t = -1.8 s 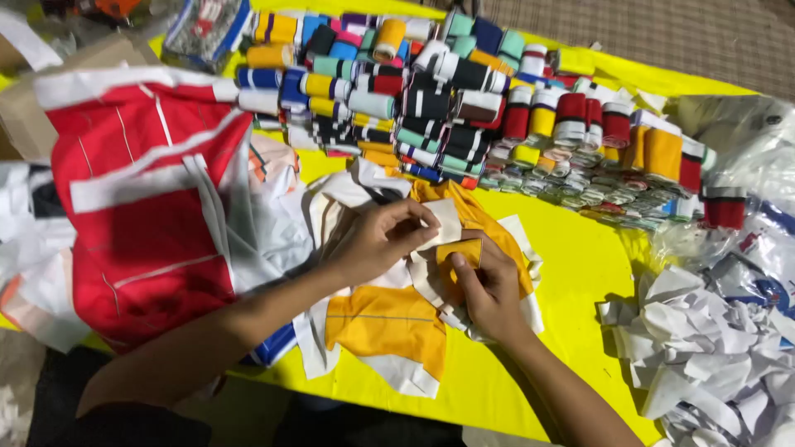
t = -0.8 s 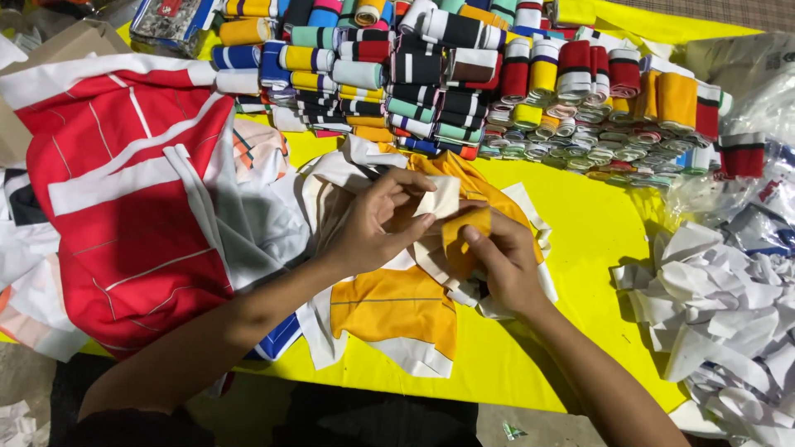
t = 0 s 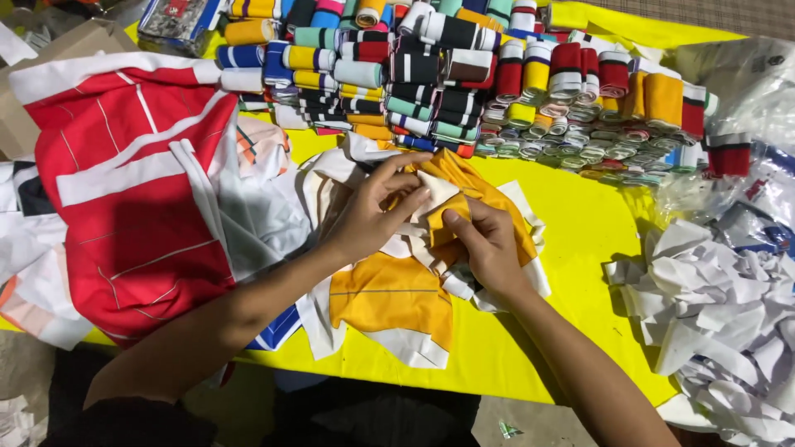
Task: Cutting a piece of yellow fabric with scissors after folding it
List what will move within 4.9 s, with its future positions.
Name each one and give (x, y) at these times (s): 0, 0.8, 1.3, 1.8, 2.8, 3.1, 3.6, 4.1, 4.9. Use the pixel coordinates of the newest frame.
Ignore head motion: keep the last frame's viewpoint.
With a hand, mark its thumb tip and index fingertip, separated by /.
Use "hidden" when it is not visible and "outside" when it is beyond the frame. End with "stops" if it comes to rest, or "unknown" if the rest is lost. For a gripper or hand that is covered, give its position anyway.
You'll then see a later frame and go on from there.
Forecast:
yellow fabric strip with white backing: (443, 219) (427, 209) (420, 208) (418, 222) (415, 208) (417, 208) (421, 205) (431, 202) (435, 192)
left hand: (428, 193)/(433, 156) (420, 189)/(411, 152) (412, 185)/(395, 129) (408, 191)/(387, 145) (407, 174)/(397, 141) (411, 171)/(403, 142) (404, 180)/(384, 130) (412, 185)/(391, 128) (418, 161)/(408, 110)
right hand: (439, 212)/(440, 243) (423, 211)/(423, 234) (420, 223)/(427, 250) (419, 238)/(427, 253) (428, 219)/(422, 239) (424, 217)/(419, 238) (434, 213)/(424, 229) (436, 202)/(426, 220) (434, 160)/(431, 182)

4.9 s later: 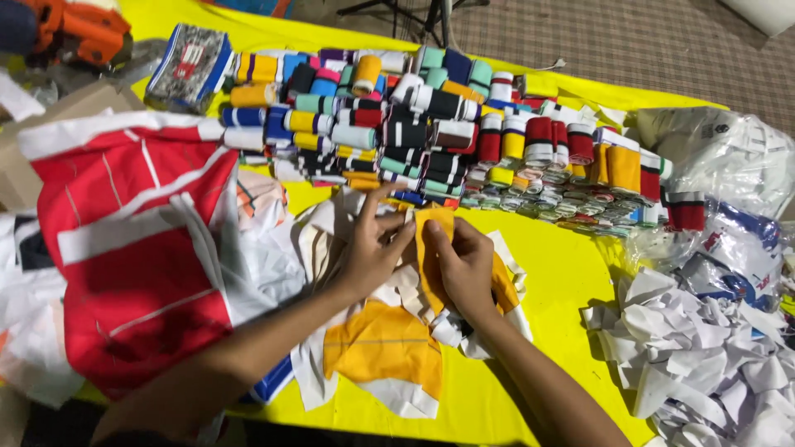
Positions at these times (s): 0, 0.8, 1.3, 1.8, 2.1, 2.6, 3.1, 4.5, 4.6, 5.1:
yellow fabric strip with white backing: (431, 251) (427, 261) (428, 259) (424, 259) (425, 265) (428, 260) stops
left hand: (416, 224)/(407, 179) (425, 227)/(436, 218) (425, 229)/(431, 221) (414, 225)/(418, 217) (412, 235)/(415, 226) (411, 229)/(413, 229) (411, 226)/(413, 227) (420, 229)/(417, 213) (419, 227)/(416, 212) (418, 227)/(419, 218)
right hand: (430, 220)/(427, 240) (435, 230)/(433, 266) (439, 227)/(436, 222) (433, 234)/(432, 227) (429, 240)/(430, 232) (437, 236)/(434, 227) stops

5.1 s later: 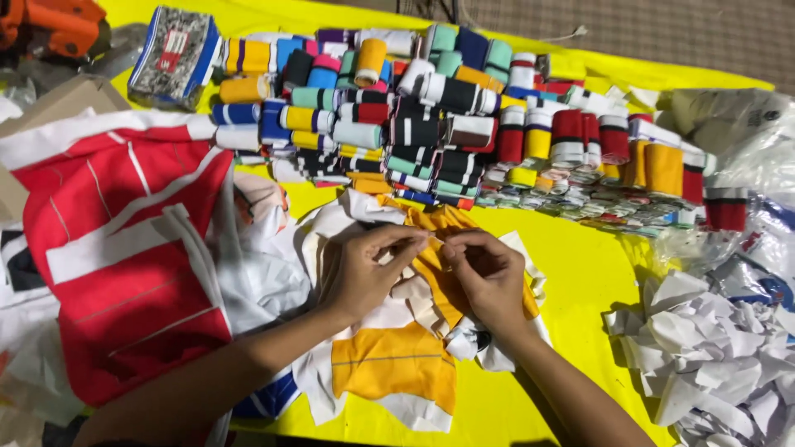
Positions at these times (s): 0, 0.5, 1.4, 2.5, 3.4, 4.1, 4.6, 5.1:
yellow fabric strip with white backing: (437, 273) (426, 265) (369, 201) (356, 171) (415, 230) stops
left hand: (429, 243)/(430, 233) (421, 234)/(417, 220) (269, 101)/(269, 110) (195, 95)/(189, 96) (436, 255)/(428, 256) (436, 263)/(437, 259) (435, 265)/(436, 263) (443, 274)/(441, 272)
right hand: (444, 248)/(446, 237) (424, 260)/(437, 270) (443, 295)/(445, 294) (488, 247)/(493, 239) (445, 257)/(440, 263) (439, 264)/(437, 265) (443, 263)/(437, 272) (446, 265)/(446, 278)

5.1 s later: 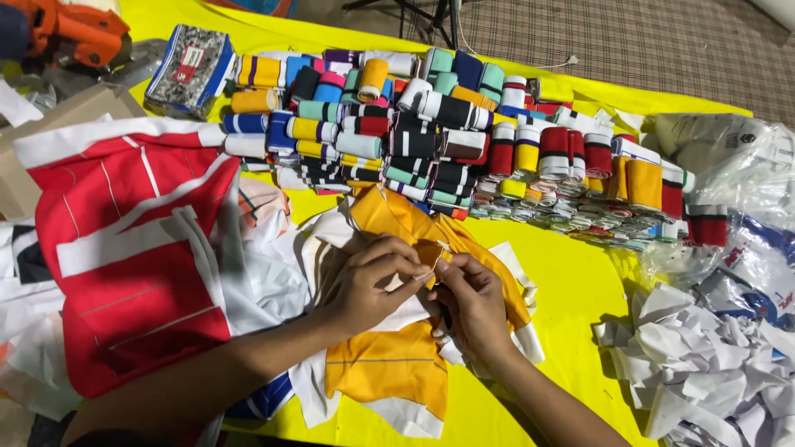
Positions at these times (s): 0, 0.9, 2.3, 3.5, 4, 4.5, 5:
yellow fabric strip with white backing: (407, 226) (405, 223) (416, 265) (419, 267) (418, 269) (448, 295) (432, 280)
left hand: (430, 272)/(429, 270) (435, 275)/(436, 272) (411, 288)/(420, 249) (398, 219)/(436, 266) (424, 263)/(432, 277) (439, 324)/(408, 324) (432, 262)/(431, 210)
right hand: (434, 264)/(435, 278) (436, 262)/(430, 270) (442, 268)/(437, 261) (434, 271)/(442, 269) (406, 313)/(412, 289) (504, 235)/(501, 230) (440, 241)/(436, 235)

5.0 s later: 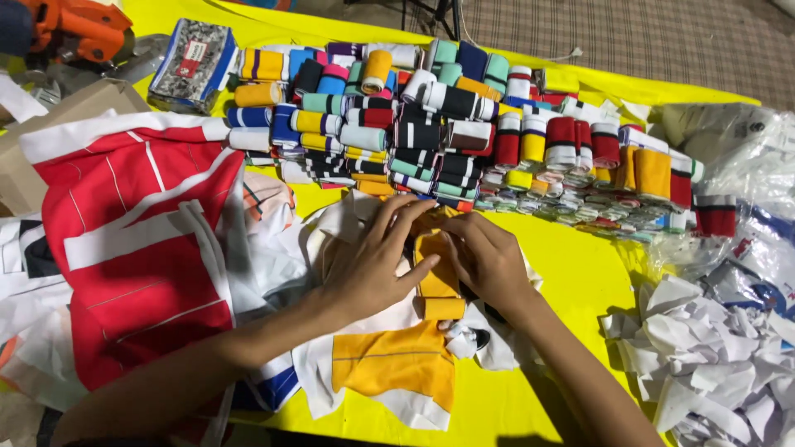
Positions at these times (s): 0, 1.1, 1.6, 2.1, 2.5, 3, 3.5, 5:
left hand: (437, 255)/(436, 203) (431, 232)/(429, 232) (432, 238)/(434, 219) (430, 235)/(433, 224) (431, 236)/(433, 221) (431, 237)/(433, 221) (431, 244)/(436, 226) (424, 231)/(432, 216)
right hand: (444, 234)/(441, 228) (454, 226)/(445, 216) (455, 231)/(452, 207) (453, 234)/(462, 213) (449, 238)/(451, 235) (451, 235)/(451, 233) (445, 239)/(446, 229) (442, 235)/(445, 223)

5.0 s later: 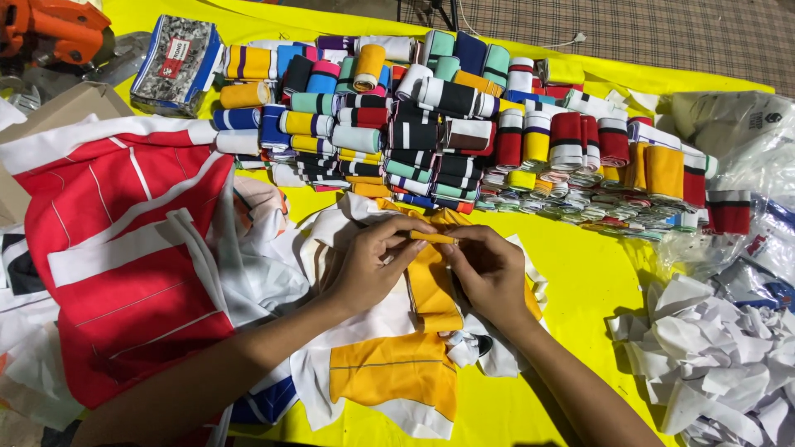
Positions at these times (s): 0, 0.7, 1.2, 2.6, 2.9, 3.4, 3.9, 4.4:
yellow fabric strip with white backing: (432, 278) (434, 274) (434, 258) (432, 258) (432, 256) (429, 249) (438, 244) (434, 245)
left hand: (424, 240)/(432, 223) (421, 242)/(436, 235) (433, 254)/(431, 215) (422, 242)/(431, 214) (429, 240)/(435, 214) (416, 240)/(431, 232) (431, 246)/(433, 213) (425, 241)/(432, 222)
right hand: (442, 243)/(446, 231) (460, 244)/(448, 236) (448, 246)/(453, 228) (446, 244)/(444, 234) (444, 245)/(458, 212) (445, 242)/(443, 227) (454, 238)/(458, 221) (451, 242)/(450, 219)

